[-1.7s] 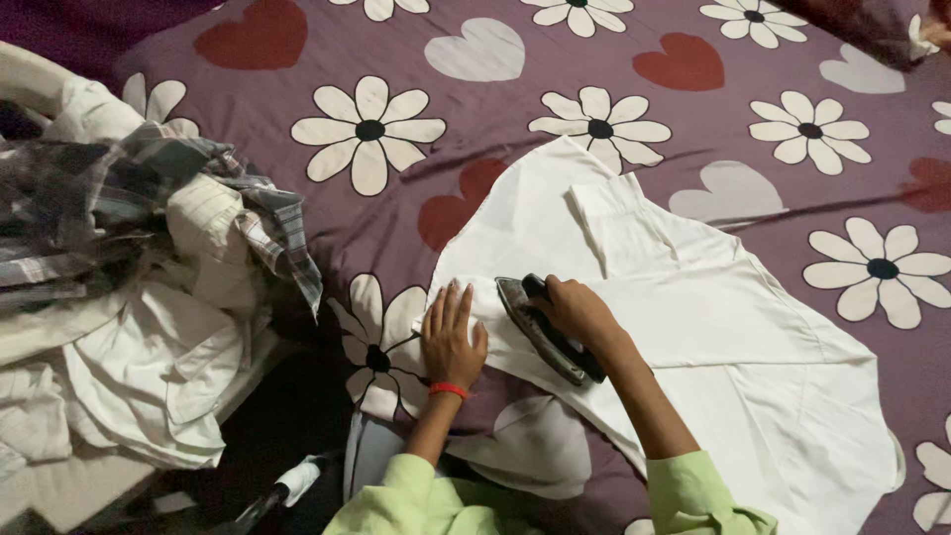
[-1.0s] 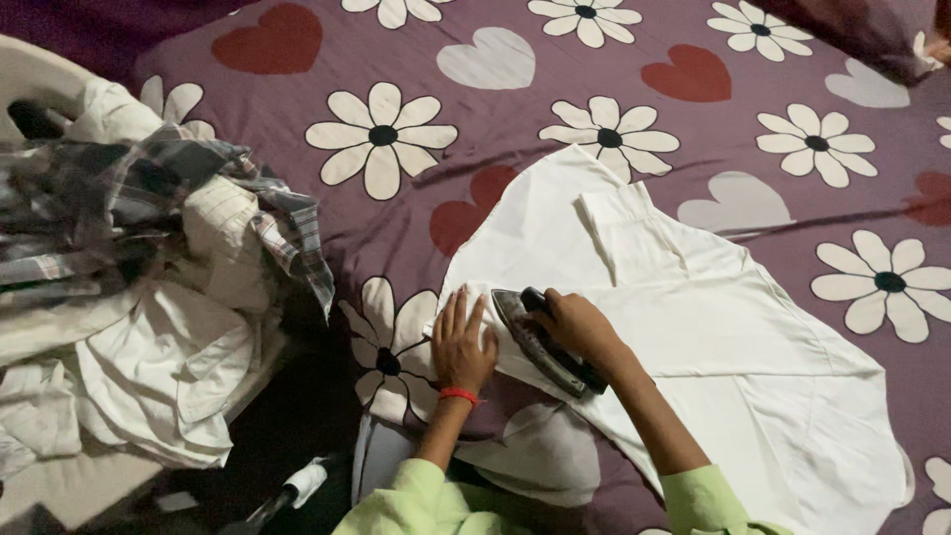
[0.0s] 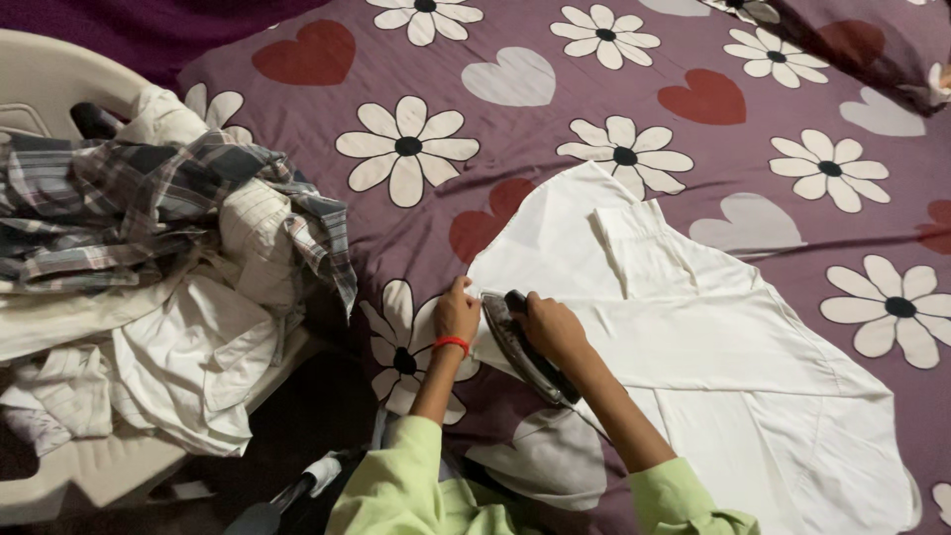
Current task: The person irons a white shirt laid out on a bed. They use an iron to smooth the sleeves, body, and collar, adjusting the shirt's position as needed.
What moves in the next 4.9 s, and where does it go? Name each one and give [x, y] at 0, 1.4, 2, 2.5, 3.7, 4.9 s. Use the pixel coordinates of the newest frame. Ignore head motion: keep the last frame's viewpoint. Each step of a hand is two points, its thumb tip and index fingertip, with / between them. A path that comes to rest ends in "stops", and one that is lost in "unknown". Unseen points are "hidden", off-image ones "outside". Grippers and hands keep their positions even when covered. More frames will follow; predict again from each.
black corded clothes iron: [528, 348] [592, 368] [603, 365] [673, 359] [711, 352] [850, 445]
right hand: [517, 314]/[535, 313] [597, 327]/[610, 336] [611, 323]/[629, 330] [688, 316]/[704, 326] [731, 311]/[752, 320] [861, 399]/[885, 424]

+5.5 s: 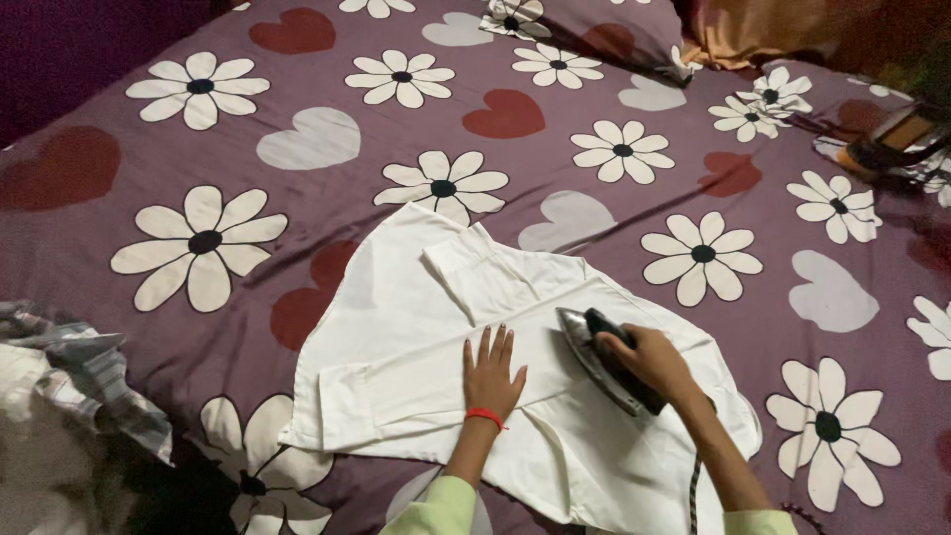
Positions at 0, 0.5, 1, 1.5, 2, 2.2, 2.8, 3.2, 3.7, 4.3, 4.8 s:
black corded clothes iron: [611, 361] [579, 344] [568, 358] [608, 347] [614, 335] [615, 321] [621, 329] [629, 338] [636, 337] [643, 334] [690, 351]
left hand: [524, 369]/[509, 332] [516, 370]/[489, 332] [506, 372]/[487, 333] stops
right hand: [602, 339]/[620, 350] [574, 326]/[588, 328] [566, 343]/[578, 345] [607, 316]/[618, 334] [619, 300]/[633, 320] [621, 288]/[637, 309] [627, 296]/[642, 314] [639, 303]/[650, 322] [645, 303]/[659, 321] [654, 301]/[670, 319] [705, 321]/[721, 337]

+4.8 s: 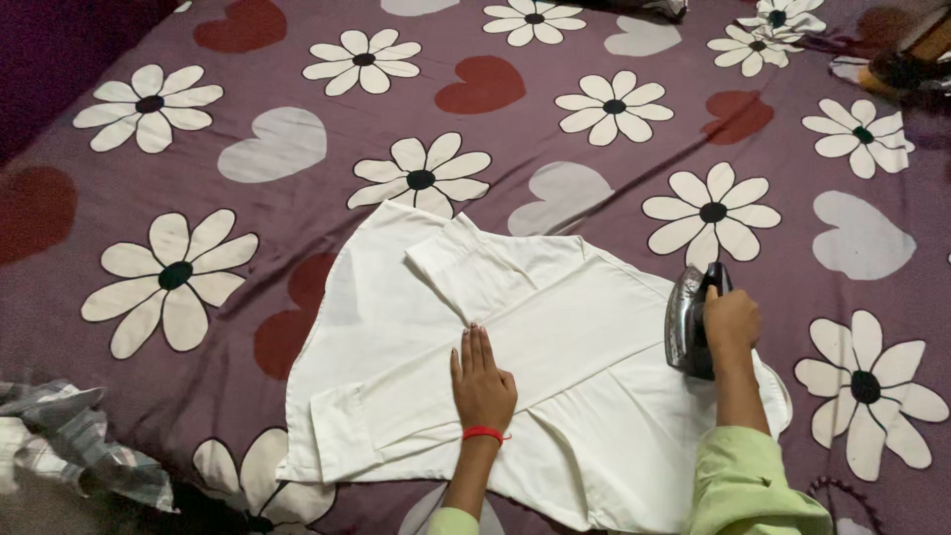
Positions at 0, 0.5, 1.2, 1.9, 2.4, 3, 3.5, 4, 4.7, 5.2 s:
black corded clothes iron: [695, 321] [700, 319] [704, 336] [647, 316] [634, 312] [617, 310] [604, 308] [593, 318] [572, 327] [564, 340]
right hand: [709, 288]/[728, 303] [711, 288]/[732, 301] [703, 317]/[713, 309] [647, 301]/[652, 292] [625, 300]/[643, 298] [606, 297]/[624, 292] [594, 293]/[616, 291] [580, 300]/[597, 298] [561, 312]/[575, 309] [552, 320]/[569, 317]

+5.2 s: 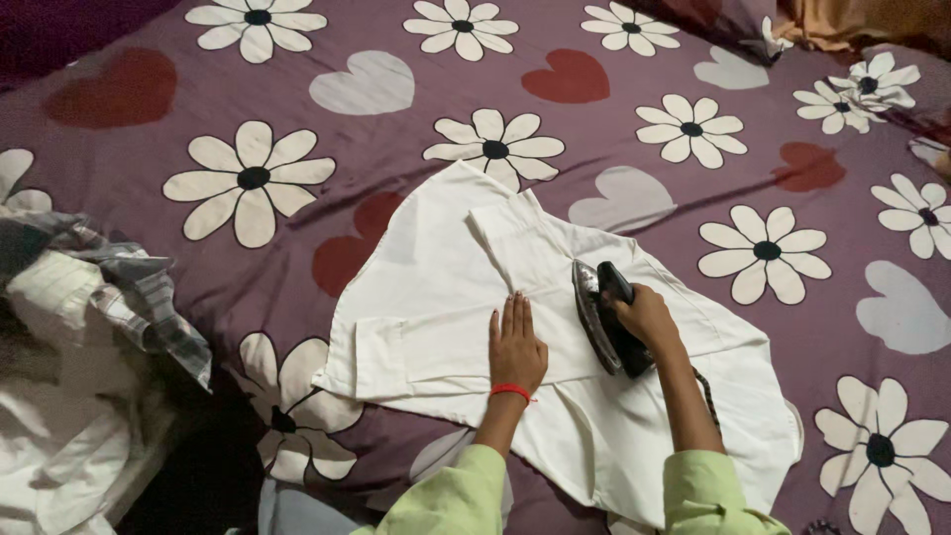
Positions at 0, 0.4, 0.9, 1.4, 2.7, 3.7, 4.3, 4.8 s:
black corded clothes iron: [611, 318] [613, 334] [601, 334] [580, 325] [562, 334] [537, 339] [502, 349] [491, 350]
left hand: [536, 336]/[523, 297] [498, 338]/[473, 301] [452, 344]/[418, 307] [451, 346]/[420, 308] [444, 346]/[416, 308] [437, 345]/[412, 307] [410, 350]/[396, 314] [366, 359]/[345, 323]
right hand: [605, 296]/[620, 298] [604, 315]/[616, 315] [595, 317]/[603, 312] [581, 314]/[584, 305] [564, 321]/[562, 312] [543, 330]/[539, 316] [503, 332]/[504, 321] [489, 333]/[494, 327]

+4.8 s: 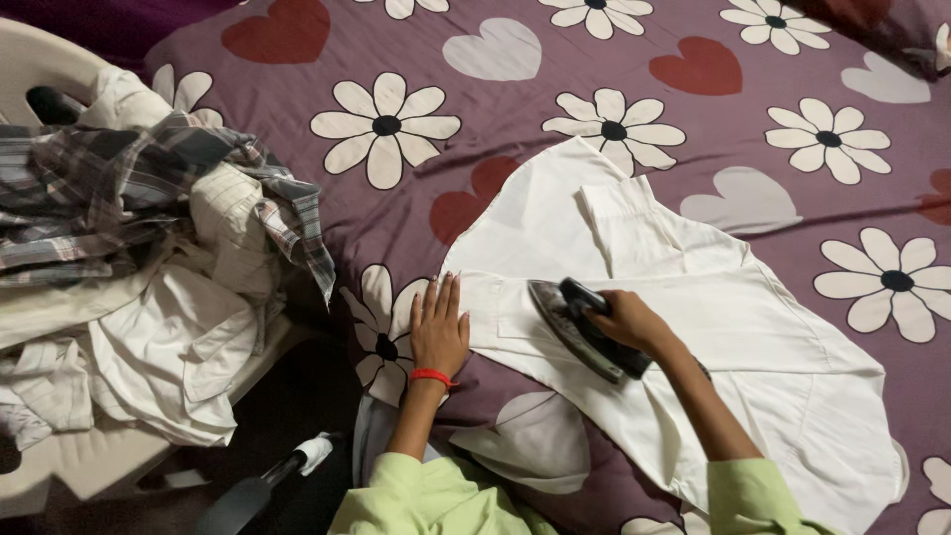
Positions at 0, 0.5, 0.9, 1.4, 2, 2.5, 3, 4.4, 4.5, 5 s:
black corded clothes iron: [584, 330] [513, 322] [496, 325] [594, 324] [692, 342] [782, 358] [764, 370] [761, 373] [744, 375] [636, 386]
left hand: [466, 314]/[454, 276] [460, 315]/[439, 277] [454, 317]/[449, 276] [451, 317]/[458, 278] [452, 319]/[459, 280] [449, 319]/[457, 279] [519, 316]/[517, 282] [545, 312]/[532, 271] [545, 312]/[531, 271] [539, 306]/[526, 269]
right hand: [587, 313]/[589, 309] [514, 308]/[515, 301] [502, 308]/[506, 303] [604, 307]/[614, 304] [705, 327]/[717, 329] [799, 342]/[812, 348] [779, 354]/[782, 363] [774, 354]/[774, 365] [758, 358]/[757, 368] [640, 362]/[639, 360]

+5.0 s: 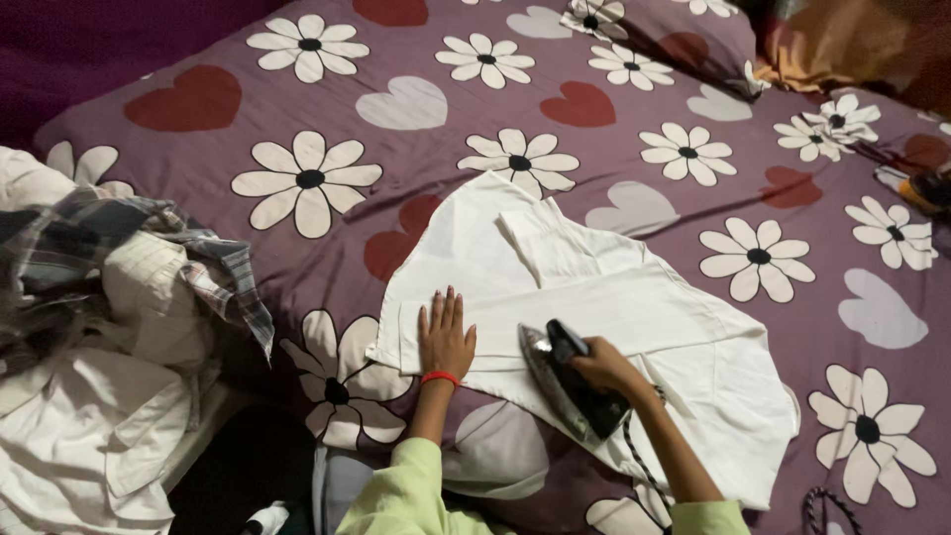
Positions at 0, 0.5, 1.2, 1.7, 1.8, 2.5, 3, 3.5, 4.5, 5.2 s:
black corded clothes iron: [572, 382] [680, 442] [945, 419] outside outside [903, 338] [883, 334] [866, 323] [874, 312] [882, 322]
left hand: [475, 326]/[457, 293] [455, 334]/[432, 302] [681, 454]/[688, 413] [686, 461]/[693, 417] [685, 460]/[693, 417] [689, 459]/[693, 415] [687, 459]/[696, 415] [672, 454]/[684, 413] [909, 337]/outside [852, 381]/[914, 352]
right hand: [571, 359]/[570, 359] [689, 426]/[684, 428] outside/[949, 447] outside outside [840, 343]/[859, 346] [826, 345]/[843, 345] [819, 346]/[836, 341] [825, 345]/[833, 338] [821, 337]/[840, 336]

